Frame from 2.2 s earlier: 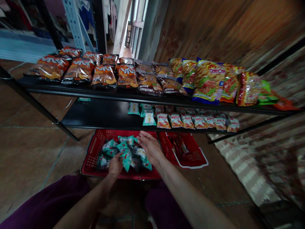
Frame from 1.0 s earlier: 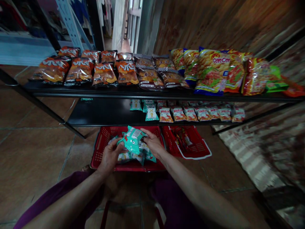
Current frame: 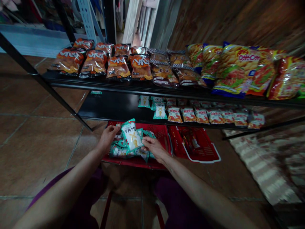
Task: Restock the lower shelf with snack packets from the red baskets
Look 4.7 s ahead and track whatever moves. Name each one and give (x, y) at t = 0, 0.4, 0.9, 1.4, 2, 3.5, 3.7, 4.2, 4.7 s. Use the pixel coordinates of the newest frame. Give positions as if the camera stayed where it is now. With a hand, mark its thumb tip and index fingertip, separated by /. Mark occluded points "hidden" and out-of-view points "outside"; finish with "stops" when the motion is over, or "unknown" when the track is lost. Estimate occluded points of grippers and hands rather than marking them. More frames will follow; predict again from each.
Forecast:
teal and white snack packet: (132, 135) (130, 137) (129, 142) (136, 146) (140, 142) (129, 134) (130, 134) (130, 135) (129, 130)
left hand: (122, 125)/(120, 129) (121, 123)/(118, 128) (123, 127)/(122, 129) (130, 130)/(129, 134) (137, 140)/(137, 138) (126, 133)/(128, 134) (128, 133)/(129, 134) (127, 134)/(130, 134) (128, 131)/(128, 129)
right hand: (139, 141)/(140, 141) (138, 140)/(139, 141) (138, 134)/(137, 135) (140, 130)/(140, 132) (145, 127)/(145, 129) (135, 141)/(139, 142) (135, 141)/(139, 143) (135, 142)/(138, 143) (138, 137)/(139, 140)

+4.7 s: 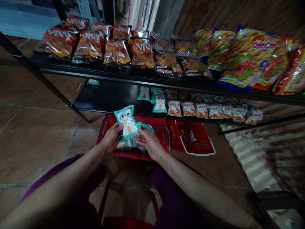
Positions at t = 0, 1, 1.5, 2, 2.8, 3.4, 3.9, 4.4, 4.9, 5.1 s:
teal and white snack packet: (127, 123) (131, 128) (129, 131) (127, 129) (142, 119) (128, 127) (135, 136) (140, 138) stops
left hand: (126, 124)/(126, 122) (125, 117)/(124, 111) (125, 117)/(124, 118) (120, 115)/(118, 117) (118, 117)/(117, 117) (131, 125)/(127, 122) (138, 137)/(137, 126) (141, 141)/(141, 129) (139, 136)/(137, 131) (139, 137)/(138, 131)
right hand: (137, 130)/(138, 133) (136, 133)/(135, 130) (134, 137)/(132, 134) (135, 135)/(135, 130) (144, 128)/(146, 130) (128, 148)/(126, 149) (146, 121)/(146, 119) (147, 123)/(148, 125) stops

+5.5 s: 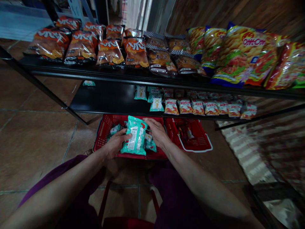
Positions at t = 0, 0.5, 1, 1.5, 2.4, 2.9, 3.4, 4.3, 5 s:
teal and white snack packet: (135, 135) (130, 130) (128, 126) (125, 126) (126, 123) (125, 125) (127, 127) (130, 130) (135, 125)
left hand: (134, 135)/(134, 129) (129, 128)/(130, 125) (126, 126)/(126, 124) (124, 124)/(123, 124) (126, 122)/(123, 121) (126, 123)/(123, 123) (123, 122)/(122, 122) (125, 122)/(124, 122) (136, 127)/(134, 124)
right hand: (144, 119)/(144, 121) (137, 128)/(137, 124) (137, 128)/(138, 124) (135, 133)/(137, 127) (140, 133)/(130, 124) (130, 145)/(127, 127) unknown

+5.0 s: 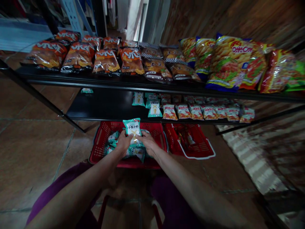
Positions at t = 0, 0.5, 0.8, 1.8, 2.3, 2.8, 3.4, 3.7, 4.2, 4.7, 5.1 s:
teal and white snack packet: (133, 132) (140, 109) stops
left hand: (134, 133)/(131, 130) (139, 113)/(135, 107) (140, 108)/(135, 102) (139, 107)/(135, 104) (138, 105)/(134, 102) unknown

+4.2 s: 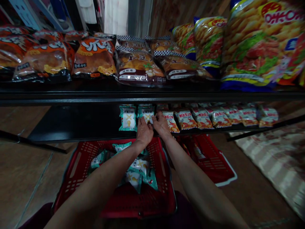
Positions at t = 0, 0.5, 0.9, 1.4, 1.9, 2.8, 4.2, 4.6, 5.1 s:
left hand: (149, 125)/(144, 116) (147, 120)/(144, 112) (147, 117)/(143, 111) (146, 116)/(143, 112) (147, 117)/(144, 113) (148, 117)/(143, 114) (147, 118)/(143, 115) stops

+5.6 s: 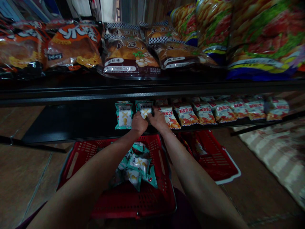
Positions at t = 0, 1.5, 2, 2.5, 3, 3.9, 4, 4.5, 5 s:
left hand: (143, 119)/(140, 113) (120, 136)/(121, 130) (116, 123)/(113, 119) (119, 121)/(117, 118) (119, 122)/(116, 118) (110, 123)/(108, 118) (112, 116)/(110, 112) (116, 105)/(115, 103) (121, 107)/(121, 105)
right hand: (150, 114)/(152, 106) (144, 115)/(141, 111) (129, 123)/(127, 114) (129, 119)/(127, 112) (134, 117)/(131, 111) (141, 122)/(138, 117) (134, 118)/(134, 112) (126, 110)/(130, 105) (126, 111)/(131, 104)

